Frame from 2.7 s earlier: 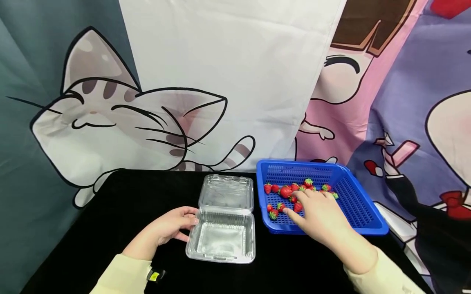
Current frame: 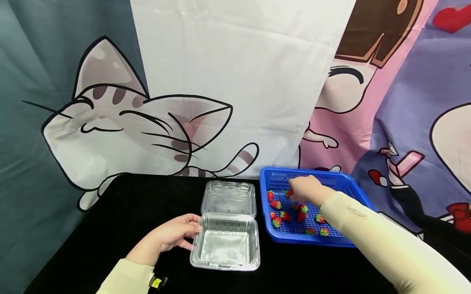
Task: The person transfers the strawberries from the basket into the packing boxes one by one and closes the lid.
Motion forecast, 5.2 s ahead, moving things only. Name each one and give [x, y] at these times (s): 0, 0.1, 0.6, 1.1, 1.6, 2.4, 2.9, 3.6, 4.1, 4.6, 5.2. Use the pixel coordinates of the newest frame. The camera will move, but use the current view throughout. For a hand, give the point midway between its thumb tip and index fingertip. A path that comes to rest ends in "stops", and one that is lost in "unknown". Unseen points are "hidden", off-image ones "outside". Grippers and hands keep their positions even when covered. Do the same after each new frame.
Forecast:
round red tomato-like fruit with green stem: [291, 193] [289, 190] [260, 197] [221, 230] [214, 233] [207, 239] stops
right hand: [291, 196] [290, 195] [256, 199] [219, 234] [215, 239] [210, 241] [212, 233] [251, 187] [291, 179] [308, 187] [308, 188]

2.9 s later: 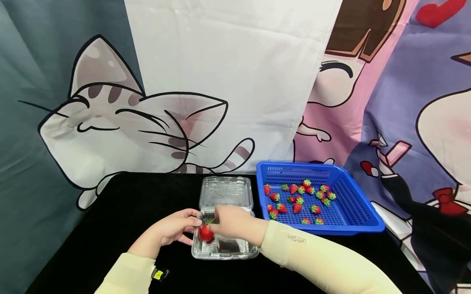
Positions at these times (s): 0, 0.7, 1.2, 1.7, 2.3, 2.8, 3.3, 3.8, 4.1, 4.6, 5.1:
red strawberry: [306, 185] [306, 185] hidden hidden hidden hidden hidden hidden [298, 178] [272, 184] [230, 222]
right hand: [212, 226] [248, 180] [287, 172] [303, 180] [303, 181] unknown

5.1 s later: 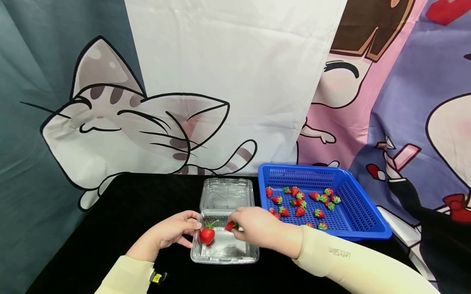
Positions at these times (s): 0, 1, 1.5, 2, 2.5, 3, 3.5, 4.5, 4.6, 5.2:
red strawberry: [230, 225] [208, 249] stops
right hand: [231, 230] [210, 253] [208, 250] [215, 223] [249, 185] [283, 181] [297, 187] [292, 191] [293, 193] [294, 195]

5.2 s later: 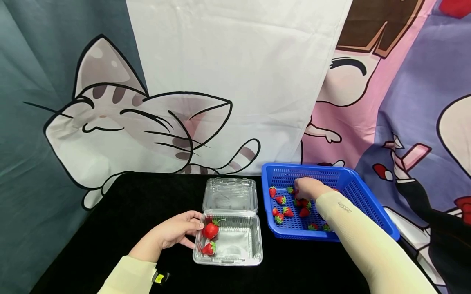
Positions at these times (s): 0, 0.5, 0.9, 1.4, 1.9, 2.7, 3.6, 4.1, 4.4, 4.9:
red strawberry: [298, 194] [293, 190] [292, 178] [274, 184] [236, 233] [217, 253] [213, 255] stops
right hand: [298, 195] [293, 192] [292, 182] [272, 189] [233, 238] [217, 256] [215, 251] [233, 207] [253, 181] [282, 172]

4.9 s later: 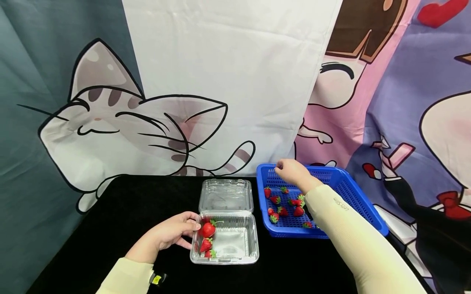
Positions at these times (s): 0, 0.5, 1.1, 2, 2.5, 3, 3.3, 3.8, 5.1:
small red strawberry: [284, 190] [284, 190] [283, 189] [279, 190] [281, 177] [266, 185] [234, 218] [221, 250] [221, 254]
right hand: [276, 172] [286, 186] [286, 191] [281, 194] [281, 181] [263, 190] [234, 221] [222, 255] [228, 223]

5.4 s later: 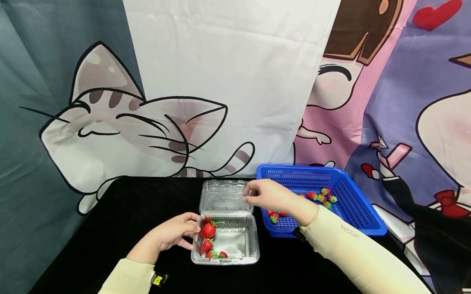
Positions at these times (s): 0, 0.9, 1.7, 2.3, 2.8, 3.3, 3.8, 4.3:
red strawberry: [267, 192] [267, 192] [266, 192] [266, 193] [267, 191] [269, 186] [271, 177] [241, 214]
right hand: [243, 201] [272, 184] [268, 193] [267, 192] [265, 190] [269, 187] [269, 179] [239, 217]

